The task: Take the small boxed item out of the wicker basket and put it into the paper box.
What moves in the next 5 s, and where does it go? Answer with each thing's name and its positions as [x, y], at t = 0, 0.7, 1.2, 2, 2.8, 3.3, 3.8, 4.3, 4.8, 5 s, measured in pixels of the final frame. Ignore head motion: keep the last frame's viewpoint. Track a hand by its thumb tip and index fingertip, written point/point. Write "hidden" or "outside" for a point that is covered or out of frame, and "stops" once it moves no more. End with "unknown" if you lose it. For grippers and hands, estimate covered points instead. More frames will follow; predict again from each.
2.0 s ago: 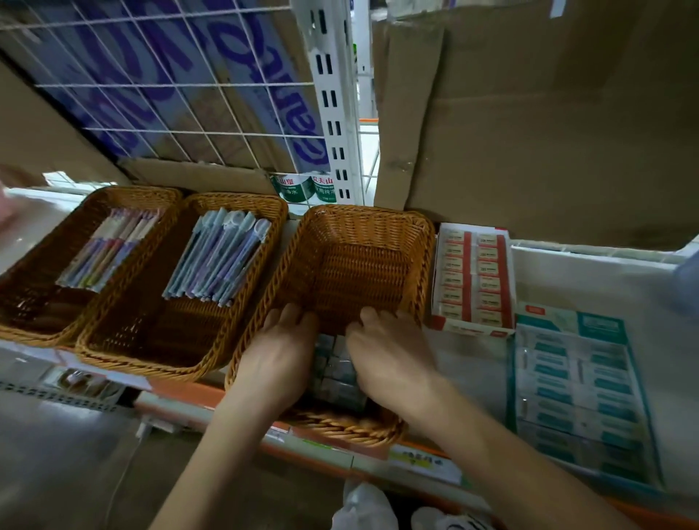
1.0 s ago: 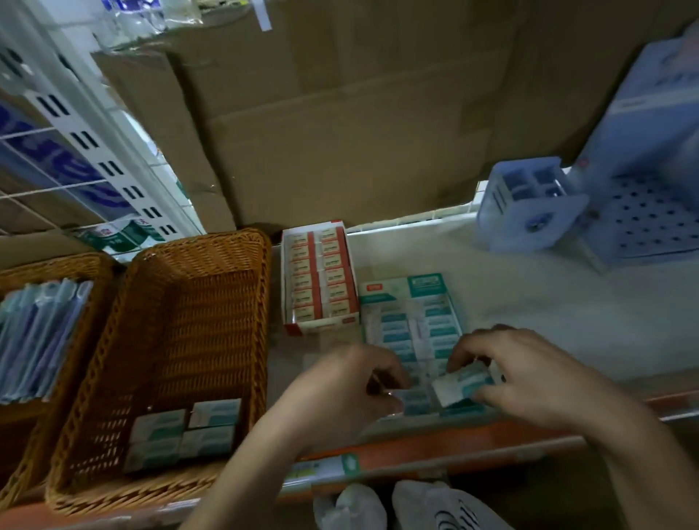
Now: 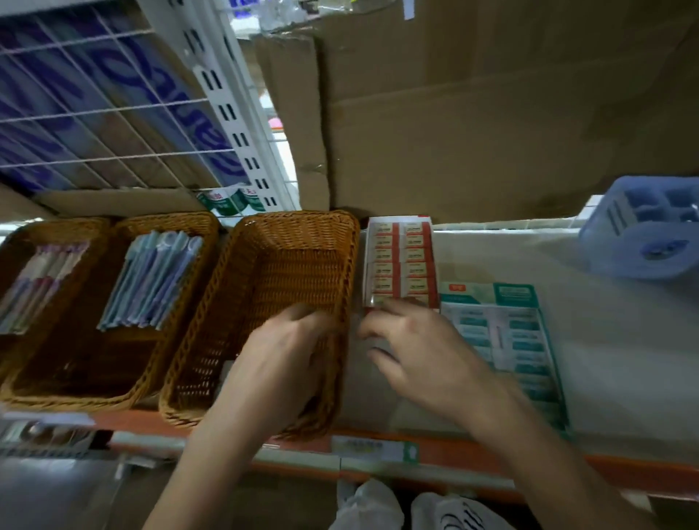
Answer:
teal and white eraser: [254, 367] [256, 363] [429, 279] [478, 311] [461, 316] [461, 316] hidden hidden hidden hidden
teal and white eraser: [285, 370] [280, 365] [469, 279] [515, 316] [513, 318] [513, 318] hidden hidden hidden hidden
teal and white eraser: [245, 394] [245, 394] [245, 394] [245, 394] [245, 394] [268, 351] [372, 269] [488, 329] [488, 319] hidden
teal and white eraser: [285, 397] [285, 397] [285, 397] [285, 397] [285, 397] [340, 342] [403, 279] [512, 342] [505, 327] hidden
teal paper eraser box: [502, 350] [502, 350] [502, 350] [502, 350] [502, 350] [502, 350] [502, 350] [502, 350] [500, 343] [493, 317]
left hand: [325, 344]/[347, 313] [260, 362]/[280, 327] [429, 278]/[443, 262] [475, 302]/[477, 282] [245, 375]/[257, 338] [248, 415]/[257, 377] [374, 266]/[369, 244] [483, 328]/[483, 309] [482, 345]/[487, 325] [471, 313]/[472, 305]
right hand: [358, 339]/[345, 325] [296, 350]/[278, 328] [480, 271]/[464, 265] [519, 320]/[512, 301] [277, 364]/[265, 350] [294, 361]/[282, 339] [399, 287]/[377, 238] [544, 379]/[521, 340] [519, 360]/[521, 340] [510, 313]/[505, 305]

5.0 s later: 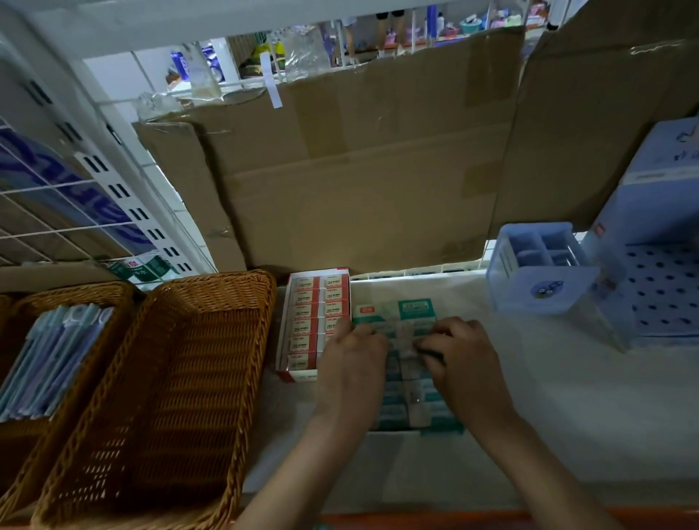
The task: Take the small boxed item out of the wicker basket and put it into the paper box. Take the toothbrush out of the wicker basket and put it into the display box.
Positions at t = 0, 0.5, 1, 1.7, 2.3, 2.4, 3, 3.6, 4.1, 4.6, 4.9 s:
teal paper eraser box: [404, 368] [392, 318] stops
brown wicker basket: [169, 399] [169, 399] [169, 399] [113, 384] outside outside outside outside outside outside outside
left hand: [385, 366]/[385, 358] [376, 304]/[378, 291] [236, 358]/[222, 330] outside outside outside outside outside outside outside outside
right hand: [424, 362]/[416, 354] [404, 314]/[403, 296] [296, 369]/[291, 348] [147, 433]/[154, 443] outside outside outside outside outside outside outside

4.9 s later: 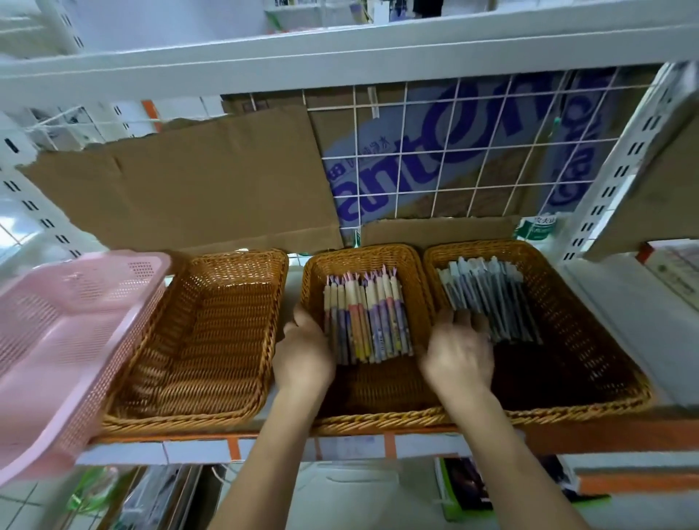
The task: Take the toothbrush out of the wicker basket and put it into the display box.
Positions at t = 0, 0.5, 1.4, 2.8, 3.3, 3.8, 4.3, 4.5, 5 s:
wicker basket with pastel pens: [368, 333] [408, 290] outside outside outside [682, 325] stops
bunch of pastel antler pens: [366, 317] [404, 252] outside [662, 290] [665, 306] [625, 293] [623, 292] [606, 284] outside
left hand: [313, 329]/[299, 310] [347, 247]/[348, 247] outside [643, 292]/[622, 271] [640, 286]/[620, 274] [659, 317]/[615, 301] [649, 319]/[607, 307] [645, 298]/[610, 296] outside
right hand: [423, 338]/[445, 306] [490, 285]/[510, 257] outside outside outside [697, 297]/[669, 289] [697, 296]/[675, 294] [698, 289]/[677, 289] outside

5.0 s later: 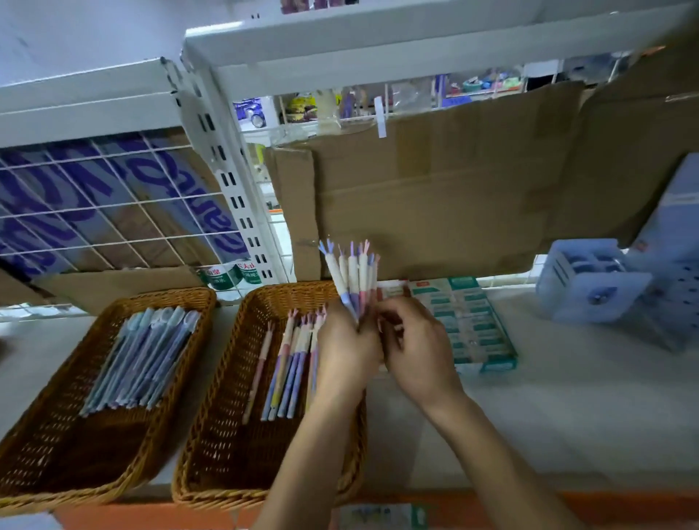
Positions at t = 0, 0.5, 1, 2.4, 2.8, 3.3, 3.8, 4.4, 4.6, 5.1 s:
blue divided pen holder: [590, 281] [592, 270] [572, 309] [577, 336] stops
bunch of pastel antler pens: [352, 286] [508, 284] [521, 280] [505, 264] [514, 265] [521, 265] [545, 261] [491, 267] [496, 259] [513, 253]
pink antler pen: hidden hidden [565, 265] [611, 246] [589, 268] [607, 281] hidden hidden hidden [642, 275]
light blue antler pen: hidden hidden hidden [532, 263] [543, 269] [552, 272] [594, 273] [547, 270] [537, 276] [590, 280]
pink antler pen: hidden hidden hidden hidden hidden hidden [555, 262] [504, 262] [520, 259] [663, 224]
blue antler pen: hidden hidden hidden hidden hidden hidden hidden hidden [521, 249] [550, 243]
purple antler pen: hidden hidden hidden hidden hidden hidden hidden hidden [508, 281] [529, 271]
purple antler pen: hidden hidden hidden hidden hidden hidden hidden hidden [482, 245] [510, 243]
left hand: [370, 305]/[364, 300] [530, 290]/[530, 300] [535, 294]/[550, 288] [525, 276]/[532, 276] [537, 276]/[539, 276] [542, 280]/[547, 280] [570, 284]/[583, 281] [511, 284]/[520, 276] [512, 277]/[525, 270] [531, 274]/[549, 271]
right hand: [383, 321]/[369, 306] [601, 283]/[592, 264] [571, 321]/[557, 321] [588, 253]/[588, 248] [569, 276]/[573, 281] [589, 279]/[605, 259] [582, 249]/[589, 257] [539, 263]/[542, 262] [530, 278]/[532, 266] [686, 182]/[685, 187]

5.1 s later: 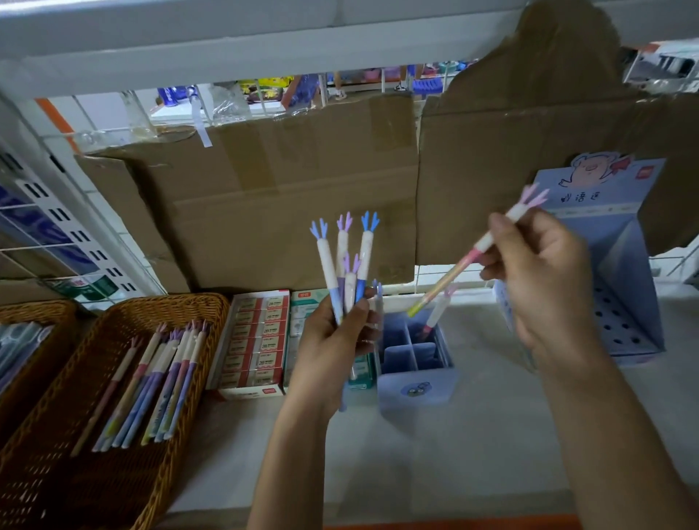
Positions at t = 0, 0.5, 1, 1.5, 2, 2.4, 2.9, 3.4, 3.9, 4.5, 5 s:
bunch of pastel antler pens: [345, 279] [376, 285] [363, 285] [325, 285] [343, 281] [362, 285] [369, 285] [330, 283] [355, 289] [347, 269] [384, 306]
pink antler pen: [472, 256] [442, 302] [443, 304] stops
blue antler pen: [364, 273] [409, 284] [421, 287] [403, 327] [460, 314] [458, 334] [444, 330] stops
purple antler pen: [349, 301] [380, 303] [377, 297] [338, 293] [357, 294] [377, 293] [387, 309] [399, 335] [383, 361] stops
purple antler pen: [342, 268] [373, 272] [367, 275] [327, 277] [346, 272] [365, 275] [379, 274] [339, 272] [400, 278] [403, 349] [395, 362]
left hand: [363, 300]/[378, 298] [380, 297]/[402, 304] [375, 303]/[394, 304] [332, 291]/[349, 296] [348, 287]/[367, 296] [368, 296]/[382, 306] [376, 306]/[399, 305] [337, 295]/[359, 295] [378, 300]/[393, 318] [358, 279]/[366, 269] [380, 326]/[392, 317]
right hand: [494, 212]/[486, 219] [428, 304]/[442, 265] [439, 253]/[433, 254] [402, 307]/[399, 294] [480, 276]/[481, 267] [454, 333]/[456, 318] [393, 271]/[393, 263] [395, 307]/[392, 307] [419, 245]/[413, 243] [402, 339]/[393, 337] [399, 279]/[385, 282]

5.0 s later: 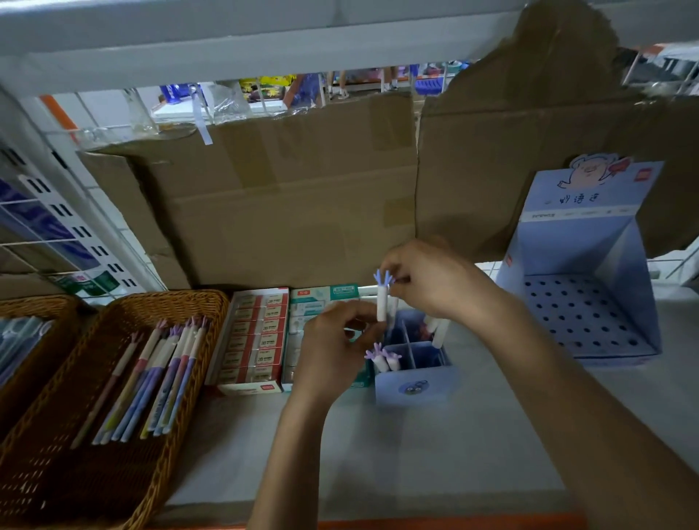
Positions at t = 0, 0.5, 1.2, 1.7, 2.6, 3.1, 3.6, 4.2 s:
bunch of pastel antler pens: [140, 382] [140, 382] [150, 361] [117, 338] [327, 253] [343, 269] [347, 268] [338, 269]
purple antler pen: hidden hidden hidden hidden [434, 247] [396, 336] [390, 347] [390, 347]
pink antler pen: hidden hidden hidden hidden [350, 241] [369, 260] [400, 267] [450, 275]
left hand: [379, 324]/[391, 315] [254, 311]/[254, 287] [162, 376]/[130, 378] [128, 352]/[144, 355] [347, 283]/[358, 298] [358, 297]/[371, 318] [370, 297]/[375, 324] [351, 297]/[361, 308]
right hand: [398, 278]/[384, 280] [255, 289]/[237, 281] [171, 346]/[165, 332] [135, 324]/[150, 308] [461, 196]/[467, 165] [396, 321]/[389, 320] [415, 241]/[415, 235] [459, 242]/[464, 217]

